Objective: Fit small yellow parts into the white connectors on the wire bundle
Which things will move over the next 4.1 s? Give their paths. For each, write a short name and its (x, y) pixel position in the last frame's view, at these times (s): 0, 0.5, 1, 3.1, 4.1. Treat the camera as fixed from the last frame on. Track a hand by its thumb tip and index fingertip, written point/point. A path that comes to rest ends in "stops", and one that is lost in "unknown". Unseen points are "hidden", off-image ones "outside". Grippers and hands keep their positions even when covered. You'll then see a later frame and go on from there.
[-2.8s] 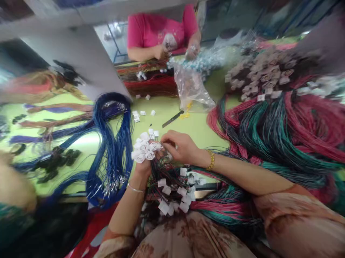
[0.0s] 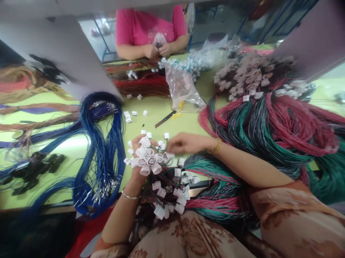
wire bundle with white connectors: (155, 171) (155, 167) (151, 168) hidden (151, 165)
small yellow part: hidden (178, 115) (159, 130) hidden hidden
left hand: (149, 142)/(143, 138) (156, 150)/(148, 143) (150, 143)/(151, 142) unknown
right hand: (173, 149)/(170, 151) (181, 117)/(180, 118) (161, 134)/(161, 131) (175, 142)/(171, 143) (162, 131)/(161, 128)

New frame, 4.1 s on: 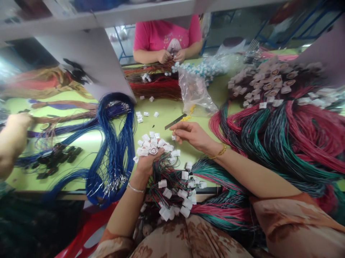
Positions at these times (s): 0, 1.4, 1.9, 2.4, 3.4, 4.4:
small yellow part: hidden hidden hidden hidden (183, 119) (164, 140)
left hand: (165, 149)/(160, 144) (161, 145)/(154, 145) (159, 141)/(154, 146) (161, 143)/(157, 144) (160, 143)/(158, 141) (159, 145)/(158, 144)
right hand: (173, 132)/(172, 130) (161, 153)/(156, 150) (160, 147)/(158, 146) (160, 149)/(159, 150) (184, 122)/(184, 122) (169, 139)/(165, 141)

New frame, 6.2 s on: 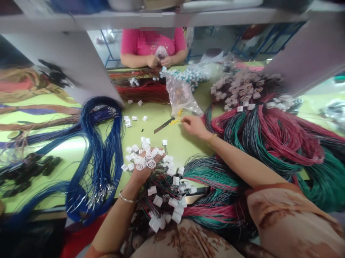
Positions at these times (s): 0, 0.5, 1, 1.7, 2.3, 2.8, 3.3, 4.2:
small yellow part: hidden (179, 119) (159, 138) hidden hidden hidden hidden hidden
left hand: (162, 153)/(163, 152) (156, 153)/(155, 156) (150, 151)/(151, 152) (154, 154)/(150, 156) unknown
right hand: (183, 125)/(180, 126) (180, 120)/(180, 121) (161, 142)/(158, 141) (159, 150)/(154, 153) (154, 163)/(144, 156) (176, 125)/(176, 125) (168, 128)/(168, 128) (157, 152)/(155, 155)

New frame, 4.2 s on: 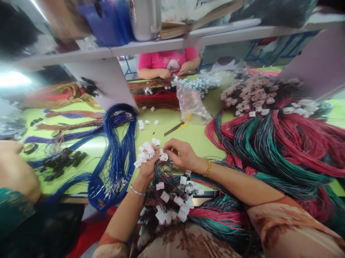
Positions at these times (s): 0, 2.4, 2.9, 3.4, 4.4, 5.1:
small yellow part: hidden hidden (183, 126) (176, 127) (163, 141) hidden
right hand: (167, 150)/(165, 153) (183, 128)/(180, 128) (185, 127)/(184, 128) (174, 127)/(178, 127) (162, 142)/(162, 142) (163, 147)/(161, 149)

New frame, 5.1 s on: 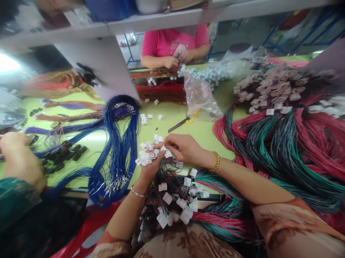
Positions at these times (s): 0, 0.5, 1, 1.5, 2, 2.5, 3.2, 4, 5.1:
small yellow part: hidden hidden hidden (187, 122) (178, 127) (164, 145) hidden hidden hidden
left hand: (165, 150)/(164, 146) (158, 145)/(159, 147) unknown
right hand: (167, 146)/(165, 148) (160, 150)/(158, 144) (177, 180)/(172, 181) (191, 124)/(190, 124) (177, 128)/(179, 128) (170, 145)/(166, 148) (168, 152)/(162, 153) (157, 151)/(157, 151) (178, 182)/(181, 182)

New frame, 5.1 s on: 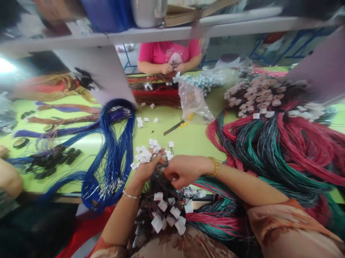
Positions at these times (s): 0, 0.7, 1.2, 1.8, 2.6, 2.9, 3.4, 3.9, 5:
small yellow part: hidden (182, 127) (183, 125) (164, 138) hidden hidden hidden hidden hidden
small yellow part: hidden hidden hidden hidden hidden hidden hidden (181, 126) (158, 142)
right hand: (173, 183)/(176, 183) (183, 128)/(183, 128) (182, 124)/(186, 122) (166, 141)/(165, 139) (160, 151)/(159, 152) (160, 152)/(161, 151) (159, 161)/(153, 159) (184, 127)/(181, 127) (158, 144)/(157, 143)

